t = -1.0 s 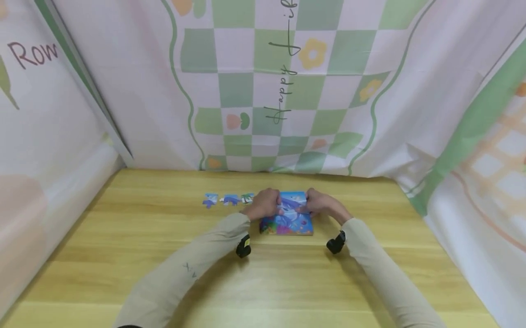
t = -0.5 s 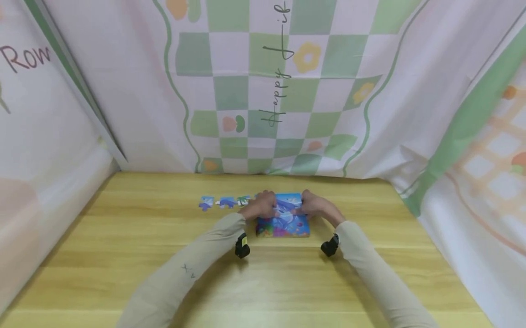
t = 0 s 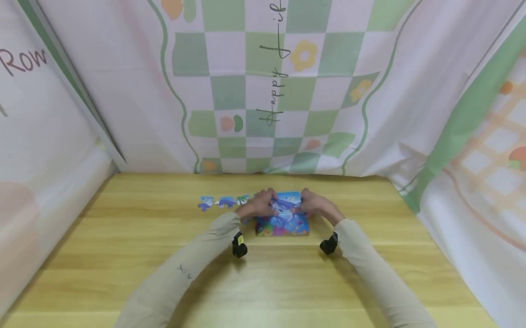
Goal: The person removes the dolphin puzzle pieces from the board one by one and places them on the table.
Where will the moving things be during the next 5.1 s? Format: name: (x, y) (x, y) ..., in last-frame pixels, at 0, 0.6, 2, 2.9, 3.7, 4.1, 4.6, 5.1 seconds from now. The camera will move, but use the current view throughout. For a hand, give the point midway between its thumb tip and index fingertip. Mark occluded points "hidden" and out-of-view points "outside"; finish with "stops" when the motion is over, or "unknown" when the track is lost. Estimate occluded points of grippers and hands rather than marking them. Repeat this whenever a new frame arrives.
blue and white dolphin-body puzzle piece: (283, 212) (282, 210) (277, 201) (244, 200) (222, 220) stops
left hand: (289, 207) (289, 209) (291, 200) (251, 193) (230, 214) stops

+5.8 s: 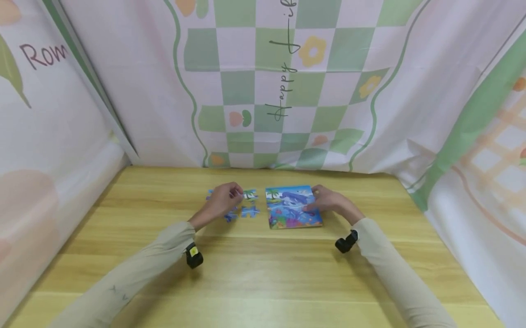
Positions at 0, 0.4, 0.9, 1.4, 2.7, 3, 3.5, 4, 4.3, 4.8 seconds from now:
blue and purple edge puzzle piece: (309, 203) (309, 203) (309, 203) (309, 203) (304, 200) (303, 199) (295, 193) (283, 189) (267, 186) (231, 194)
left hand: (254, 196) (269, 188) (293, 191) (305, 197) (309, 201) (309, 201) (302, 192) (288, 185) (271, 181) (235, 190)

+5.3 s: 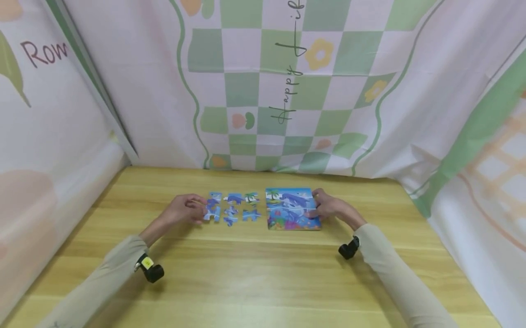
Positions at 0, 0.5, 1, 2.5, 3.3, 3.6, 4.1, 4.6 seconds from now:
left hand: (217, 208) (214, 211) (219, 215) (260, 188) (294, 208) (292, 217) (292, 216) (296, 214)

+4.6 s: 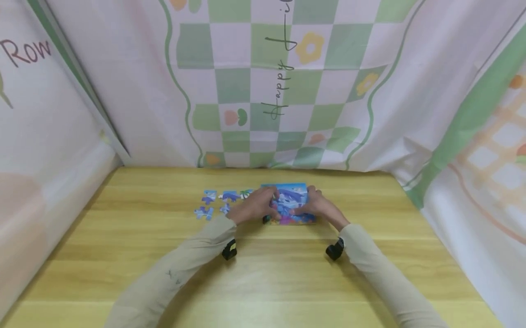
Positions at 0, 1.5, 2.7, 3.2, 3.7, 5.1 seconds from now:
green seaweed corner puzzle piece: (272, 218) (244, 231) stops
left hand: (291, 210) (256, 223) (257, 233) (257, 233) (270, 217) (298, 217)

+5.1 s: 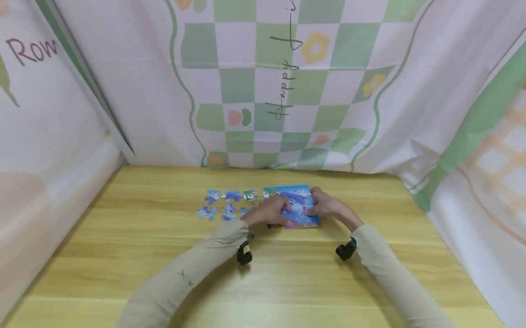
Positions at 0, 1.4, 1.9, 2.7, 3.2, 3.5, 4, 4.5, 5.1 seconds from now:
magenta coral edge puzzle piece: (292, 221) (288, 218) (261, 216) (225, 233) stops
left hand: (302, 219) (297, 211) (271, 207) (234, 227) (237, 235) (237, 235) (237, 229) (252, 211) (272, 203)

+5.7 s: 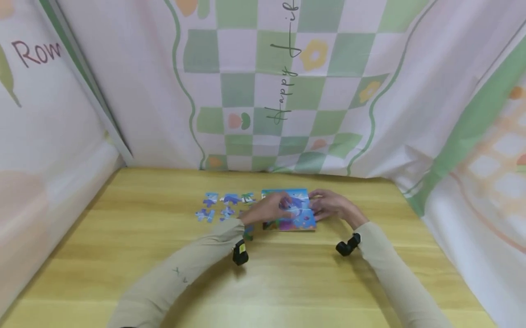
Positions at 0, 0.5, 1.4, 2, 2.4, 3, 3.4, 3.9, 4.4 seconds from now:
blue corner puzzle piece with red fish: (307, 221) (307, 221) (303, 216) (273, 214) (249, 221) (208, 231) (199, 236) stops
left hand: (304, 210) (313, 219) (309, 209) (280, 205) (256, 212) (215, 222) (208, 228) stops

